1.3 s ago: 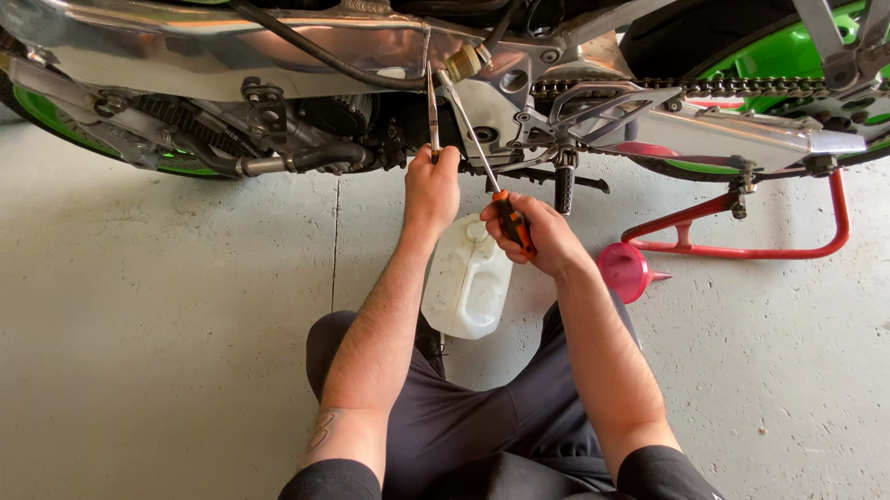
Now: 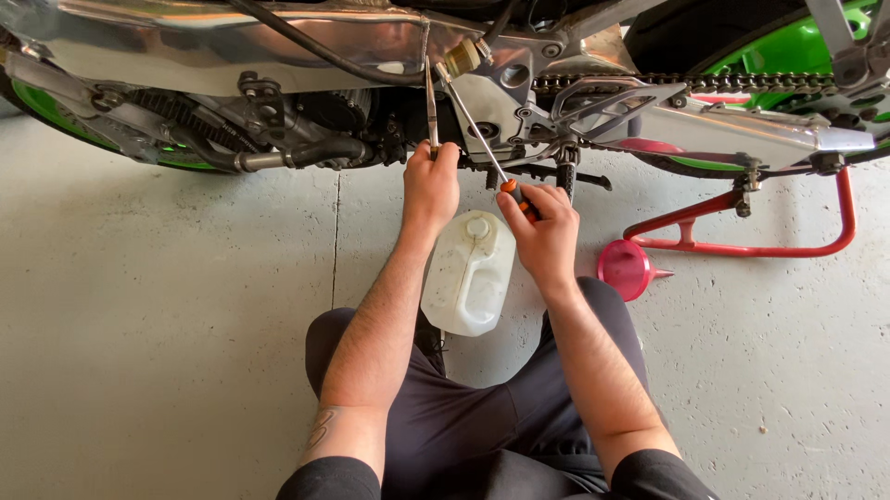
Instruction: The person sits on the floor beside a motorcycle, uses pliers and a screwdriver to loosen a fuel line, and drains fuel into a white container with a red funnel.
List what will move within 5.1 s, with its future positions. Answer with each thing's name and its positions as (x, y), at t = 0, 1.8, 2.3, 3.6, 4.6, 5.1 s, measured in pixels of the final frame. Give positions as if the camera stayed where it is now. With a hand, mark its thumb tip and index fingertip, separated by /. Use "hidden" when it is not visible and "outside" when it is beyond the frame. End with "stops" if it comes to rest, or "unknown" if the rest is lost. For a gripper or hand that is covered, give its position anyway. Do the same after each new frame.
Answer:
needle-nose pliers: (431, 117) (553, 268) (510, 298) (667, 264) (580, 234) (517, 214)
red funnel: (627, 271) (627, 271) (627, 271) (644, 258) (507, 217) (406, 165)
left hand: (451, 151)/(450, 165) (549, 285)/(536, 288) (503, 230)/(490, 233) (496, 265)/(461, 252) (470, 269)/(450, 262) (470, 264)/(451, 254)
right hand: (500, 195)/(513, 188) (618, 287)/(605, 285) (496, 276)/(489, 281) (631, 259)/(651, 267) (565, 237)/(575, 267) (499, 213)/(518, 235)

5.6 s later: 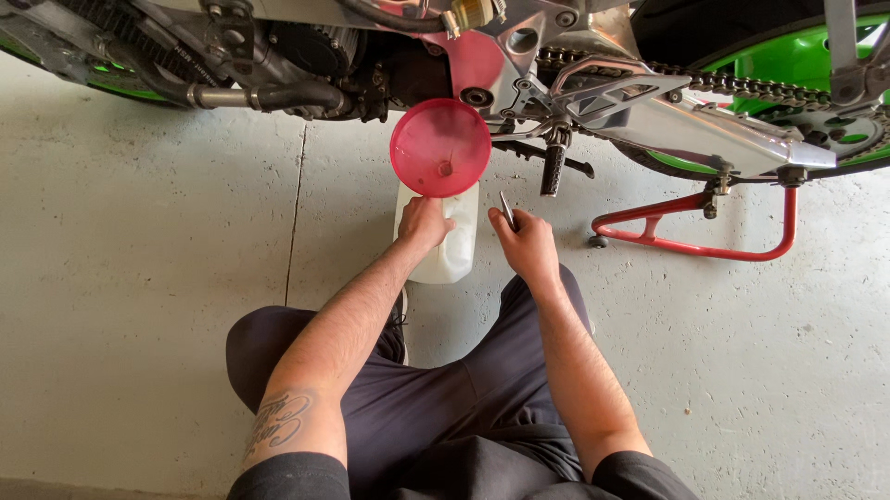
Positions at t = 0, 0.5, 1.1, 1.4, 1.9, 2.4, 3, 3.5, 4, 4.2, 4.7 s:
needle-nose pliers: (508, 212) (520, 247) (517, 252) (462, 190) (463, 193) (443, 109) (429, 90) (422, 78) stops
red funnel: (439, 147) (439, 147) (439, 147) (439, 147) (411, 148) stops
black rubber fuel hose: (382, 17) (382, 17) (382, 17) (382, 17) (382, 17) (382, 17) (382, 17) outside outside stops
left hand: (451, 226)/(439, 208) (454, 212)/(432, 204) (487, 223)/(456, 252) (430, 183)/(422, 171) (431, 183)/(442, 182) (460, 152)/(448, 134) (436, 152)/(426, 149) (440, 131)/(434, 129) (455, 115)/(447, 122) (454, 107)/(444, 129) (439, 124)/(435, 142)
right hand: (495, 210)/(504, 237) (512, 246)/(510, 264) (521, 255)/(498, 247) (465, 207)/(452, 176) (456, 203)/(444, 182) (454, 132)/(439, 120) (437, 95)/(400, 90) (430, 87)/(414, 88) (428, 78)/(430, 94) (446, 51)/(451, 49) (436, 63)/(455, 13)

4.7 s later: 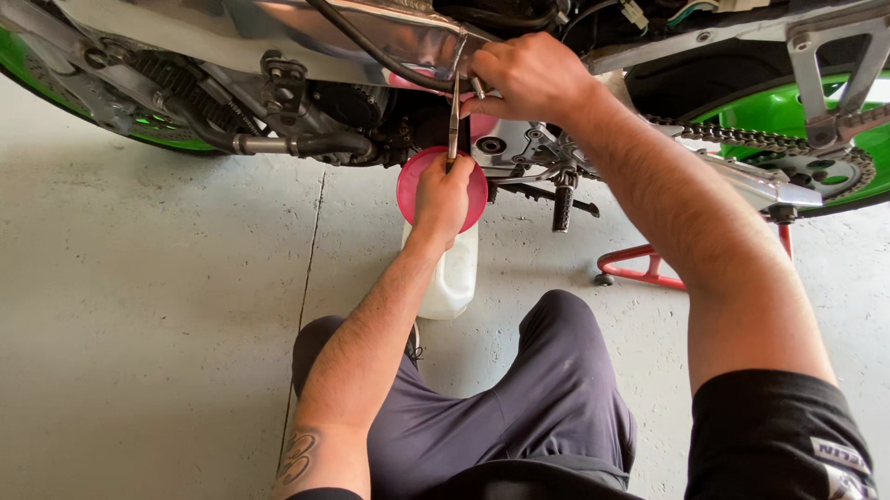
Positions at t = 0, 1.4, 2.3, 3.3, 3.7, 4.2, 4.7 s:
needle-nose pliers: (453, 125) (453, 135) (441, 159) (442, 121) (434, 125) (439, 131) (440, 129)
orange and black screwdriver: hidden hidden (618, 381) (596, 369) (510, 214) (494, 169) (495, 165)
black rubber fuel hose: (369, 49) (371, 55) hidden (330, 43) (332, 45) (343, 53) (344, 51)
left hand: (465, 163)/(460, 179) (469, 178)/(458, 183) (454, 174)/(448, 174) (460, 151)/(456, 164) (449, 156)/(446, 165) (457, 160)/(452, 169) (459, 162)/(454, 170)
right hand: (462, 112)/(480, 72) (461, 132)/(491, 79) (589, 295)/(606, 310) (590, 388)/(596, 384) (515, 251)/(517, 221) (495, 212)/(499, 180) (496, 201)/(499, 168)

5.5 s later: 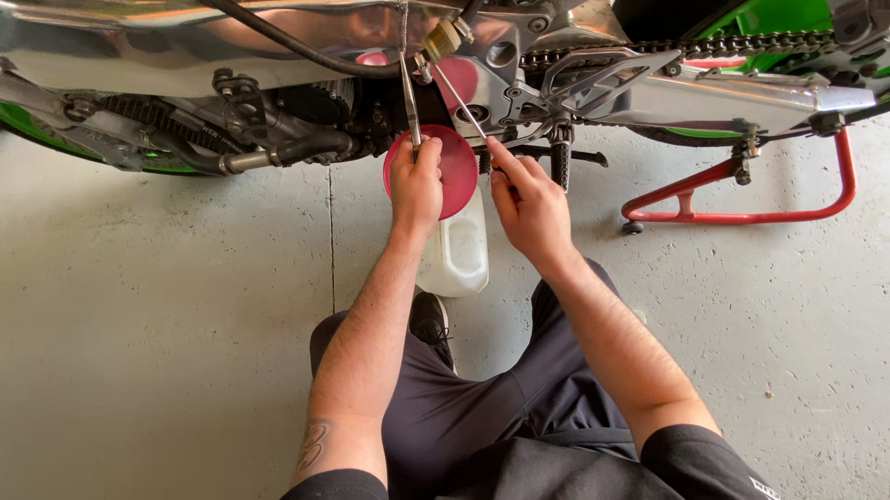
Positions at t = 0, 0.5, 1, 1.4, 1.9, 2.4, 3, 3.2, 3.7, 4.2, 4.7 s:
orange and black screwdriver: (484, 139) (476, 137) (477, 142) (477, 135) (473, 135) (468, 134) (461, 136) (484, 150) (481, 144) stops
right hand: (499, 178)/(489, 142) (486, 175)/(480, 140) (494, 166)/(482, 140) (492, 166)/(482, 133) (493, 163)/(480, 136) (480, 161)/(468, 125) (483, 170)/(473, 136) (497, 184)/(489, 151) (488, 176)/(480, 142) (498, 169)/(486, 140) (491, 176)/(482, 140)

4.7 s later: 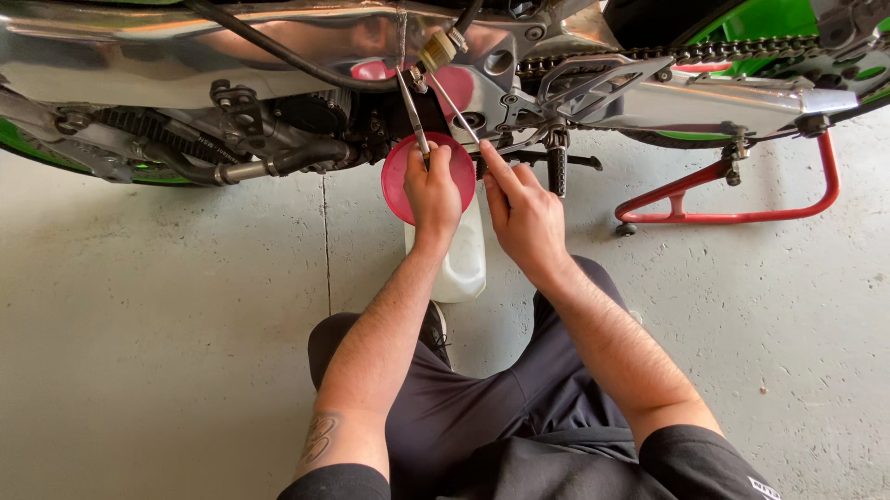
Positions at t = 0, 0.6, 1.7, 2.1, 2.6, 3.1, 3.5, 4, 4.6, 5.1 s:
needle-nose pliers: (413, 118) (416, 120) (423, 129) (424, 134) (421, 136) (422, 134) (423, 139) stops
orange and black screwdriver: (480, 143) (474, 141) (476, 144) (480, 153) (481, 152) (471, 154) (476, 158) (470, 161) (480, 171) (471, 163)
black rubber fuel hose: (289, 58) (293, 58) (300, 83) (303, 101) (296, 102) (300, 99) (298, 100) (294, 106) (295, 113) (288, 108)
right hand: (491, 179)/(482, 143) (484, 182)/(474, 146) (490, 184)/(481, 147) (494, 189)/(486, 155) (492, 185)/(487, 152) (481, 188)/(475, 151) (481, 191)/(480, 156) (478, 189)/(473, 152) (487, 198)/(483, 167) (481, 193)/(475, 158)

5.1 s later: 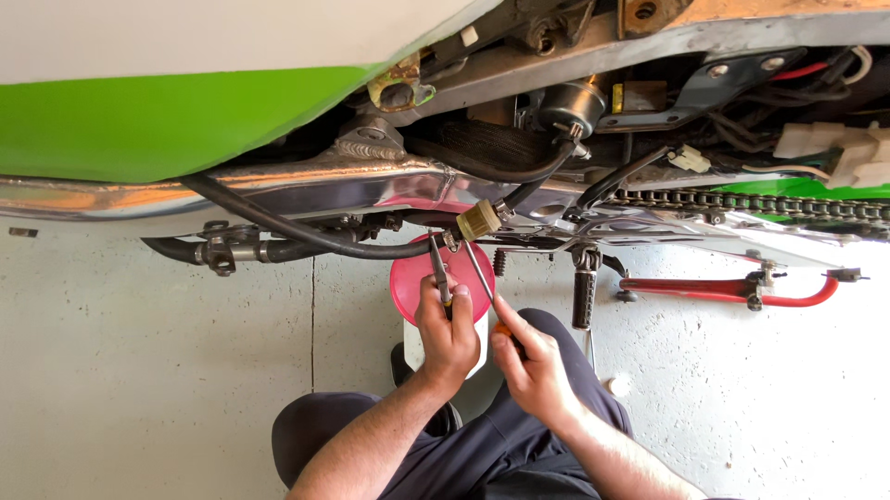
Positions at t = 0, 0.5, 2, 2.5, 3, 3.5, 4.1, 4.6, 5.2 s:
needle-nose pliers: (439, 275) (436, 273) (439, 277) (438, 278) (437, 274) (434, 262) (426, 259) (410, 287) (375, 299)
orange and black screwdriver: (494, 301) (493, 294) (525, 294) (540, 273) (521, 303) (501, 297) (484, 323) (514, 325) (524, 328)
black rubber fuel hose: (292, 229) (288, 225) (298, 220) (297, 221) (295, 218) (299, 213) (310, 215) (305, 205) (303, 199)
left hand: (457, 289)/(458, 294) (458, 294)/(453, 296) (461, 297)/(457, 297) (460, 299)/(455, 299) (457, 293)/(454, 295) (447, 268)/(441, 268) (439, 266)/(431, 265) (419, 303)/(412, 302) (373, 333)/(365, 322)
right hand: (501, 338)/(499, 297) (500, 332)/(497, 292) (543, 329)/(528, 292) (569, 298)/(547, 274) (542, 342)/(525, 304) (512, 340)/(499, 300) (508, 367)/(490, 320) (536, 367)/(520, 327) (544, 361)/(527, 327)

